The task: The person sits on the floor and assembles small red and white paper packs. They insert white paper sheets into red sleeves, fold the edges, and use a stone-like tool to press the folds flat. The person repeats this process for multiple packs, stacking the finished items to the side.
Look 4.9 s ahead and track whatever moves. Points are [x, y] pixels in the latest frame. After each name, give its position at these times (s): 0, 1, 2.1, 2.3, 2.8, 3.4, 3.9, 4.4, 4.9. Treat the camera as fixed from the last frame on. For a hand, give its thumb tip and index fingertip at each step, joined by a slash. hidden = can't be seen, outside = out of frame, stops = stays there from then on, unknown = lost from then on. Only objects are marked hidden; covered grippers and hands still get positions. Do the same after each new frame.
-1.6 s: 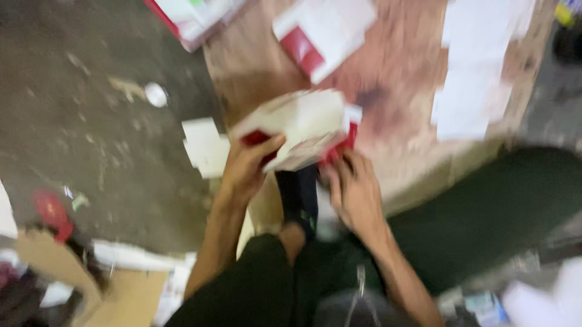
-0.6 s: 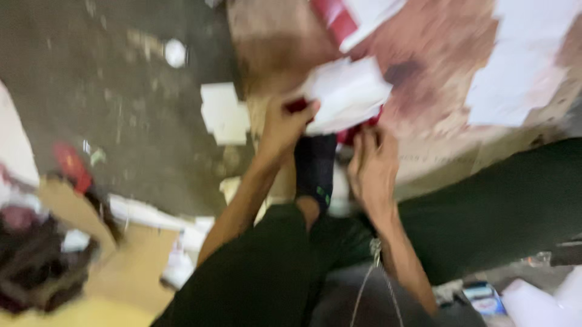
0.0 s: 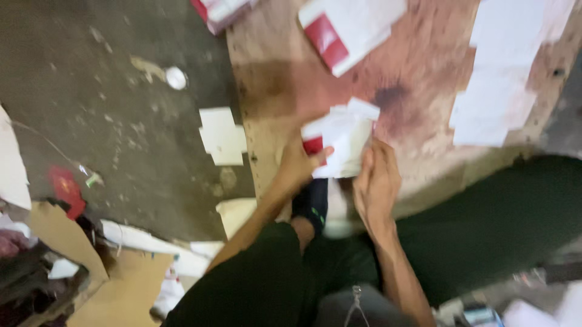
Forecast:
bundle of red and white carton blanks: [336, 145] [335, 143] [316, 143] [315, 141] [330, 131] [297, 110] [334, 141] [316, 121] [317, 126]
left hand: [318, 134]/[312, 118] [327, 139]/[309, 114] [298, 121]/[288, 118] [297, 129]/[284, 121] [312, 137]/[305, 127] [300, 125]/[297, 120] [320, 135]/[309, 120] [304, 125]/[304, 115] [301, 124]/[287, 122]
right hand: [362, 153]/[363, 141] [362, 148]/[364, 133] [377, 182]/[393, 157] [369, 199]/[371, 185] [363, 146]/[380, 134] [351, 162]/[358, 148] [354, 157]/[360, 141] [346, 160]/[359, 152] [359, 153]/[375, 145]

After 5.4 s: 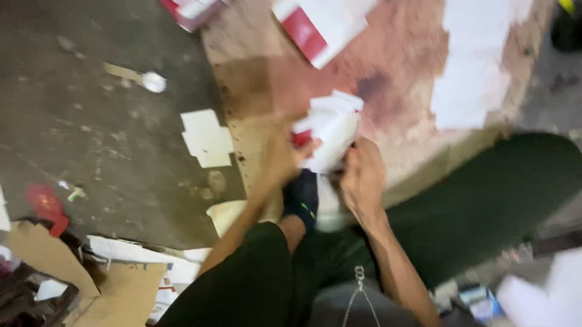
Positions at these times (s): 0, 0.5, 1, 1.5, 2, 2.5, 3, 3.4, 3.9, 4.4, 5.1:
bundle of red and white carton blanks: [326, 138] [332, 129] [310, 98] [334, 132] [317, 122] [331, 133] [329, 123] [335, 132] [332, 133] hidden hidden
bundle of red and white carton blanks: [323, 24] [323, 24] [323, 24] [323, 24] [323, 24] [323, 24] [323, 24] [323, 24] [323, 24] [323, 24] [305, 17]
left hand: [312, 126]/[300, 121] [322, 121]/[315, 111] [314, 122]/[304, 119] [325, 130]/[307, 122] [312, 124]/[306, 111] [320, 134]/[307, 126] [313, 124]/[307, 119] [312, 132]/[313, 126] [329, 129]/[328, 123] [339, 140]/[342, 120] [322, 56]/[315, 37]
right hand: [341, 150]/[347, 134] [355, 148]/[357, 134] [344, 151]/[352, 139] [353, 154]/[360, 146] [340, 155]/[352, 142] [355, 147]/[363, 138] [354, 141]/[366, 138] [346, 153]/[357, 136] [350, 150]/[358, 138] [361, 142]/[358, 110] [361, 29]/[389, 13]

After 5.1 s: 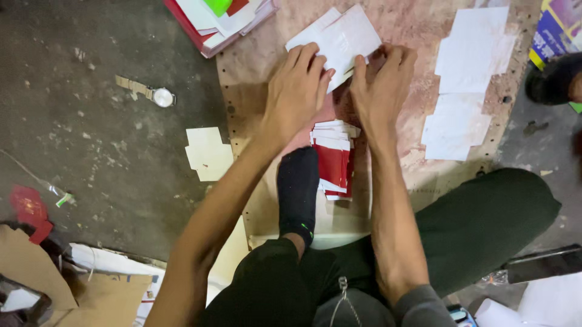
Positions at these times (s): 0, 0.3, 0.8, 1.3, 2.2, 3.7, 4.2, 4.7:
bundle of red and white carton blanks: [335, 47] [346, 70] [353, 176] [331, 157] [335, 159] [317, 126] [319, 133] [325, 143]
left hand: [328, 79]/[324, 61] [330, 79]/[316, 54] [329, 171]/[341, 149] [318, 159]/[320, 148] [310, 154]/[307, 137] [299, 138]/[293, 125] [305, 151]/[301, 136] [304, 150]/[300, 139]
right hand: [362, 58]/[387, 48] [363, 84]/[384, 69] [362, 158]/[365, 148] [341, 161]/[361, 146] [353, 169]/[359, 153] [340, 162]/[347, 149] [341, 167]/[352, 153] [340, 169]/[347, 155]

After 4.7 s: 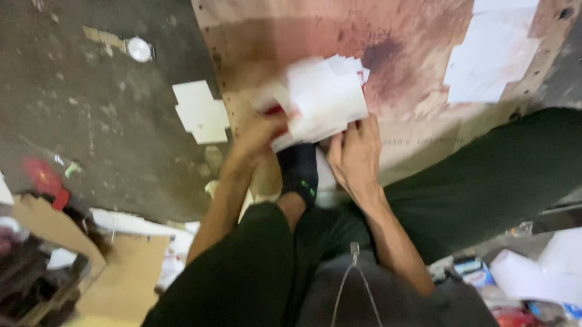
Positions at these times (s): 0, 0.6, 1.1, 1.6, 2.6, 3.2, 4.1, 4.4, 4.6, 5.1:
bundle of red and white carton blanks: [315, 102] [289, 96] [287, 82] [320, 116] [315, 127] [295, 87] [311, 107] [301, 88] [313, 114] [311, 109]
left hand: [296, 111]/[291, 99] [280, 108]/[278, 99] [268, 101]/[262, 79] [294, 106]/[287, 87] [296, 113]/[288, 92] [293, 114]/[283, 91] [293, 100]/[283, 82] [299, 104]/[289, 87] [305, 106]/[295, 88] [301, 98]/[291, 81]
right hand: [336, 131]/[343, 113] [347, 140]/[346, 111] [345, 122]/[347, 101] [341, 123]/[350, 104] [332, 126]/[344, 104] [330, 134]/[339, 114] [326, 117]/[340, 90] [332, 130]/[340, 109] [333, 121]/[344, 100] [332, 123]/[343, 100]

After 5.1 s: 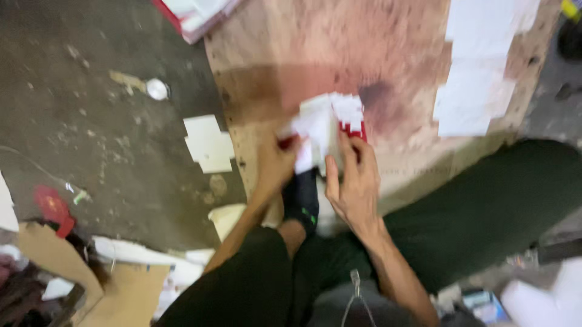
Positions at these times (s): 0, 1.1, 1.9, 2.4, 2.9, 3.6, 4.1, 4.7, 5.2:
bundle of red and white carton blanks: [309, 140] [299, 113] [317, 135] [292, 122] [302, 121] [310, 151] [291, 114] [302, 140] [312, 141]
left hand: [300, 131]/[291, 116] [294, 125]/[286, 118] [292, 137]/[281, 125] [300, 135]/[292, 121] [293, 131]/[280, 125] [304, 137]/[290, 124] [302, 128]/[290, 114] [308, 137]/[294, 126] [301, 137]/[287, 127]
right hand: [328, 153]/[338, 132] [322, 162]/[333, 142] [340, 153]/[351, 141] [329, 166]/[343, 142] [326, 164]/[333, 148] [325, 159]/[332, 142] [327, 160]/[334, 144] [338, 152]/[349, 149] [325, 160]/[335, 140]

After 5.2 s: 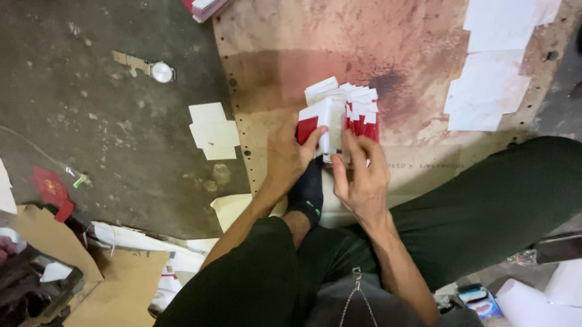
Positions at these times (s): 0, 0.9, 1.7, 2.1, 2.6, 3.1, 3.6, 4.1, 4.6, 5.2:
stack of folded red and white cartons: [355, 118] [355, 118] [332, 107] [344, 119] [326, 124] [342, 106] [343, 138] [343, 129] [351, 116] [324, 130]
left hand: [306, 123]/[292, 113] [322, 131]/[314, 116] [326, 139]/[332, 100] [334, 150]/[340, 81] [332, 135]/[331, 80] [334, 133]/[337, 125] [335, 135]/[338, 117] [353, 147]/[345, 90] [338, 151]/[344, 84] [333, 140]/[327, 107]
right hand: [331, 147]/[342, 126] [340, 147]/[342, 134] [349, 89]/[370, 56] [350, 147]/[375, 125] [333, 143]/[361, 108] [343, 128]/[369, 99] [389, 105]/[383, 96] [412, 141]/[403, 73] [317, 193]/[338, 130] [356, 110]/[363, 87]

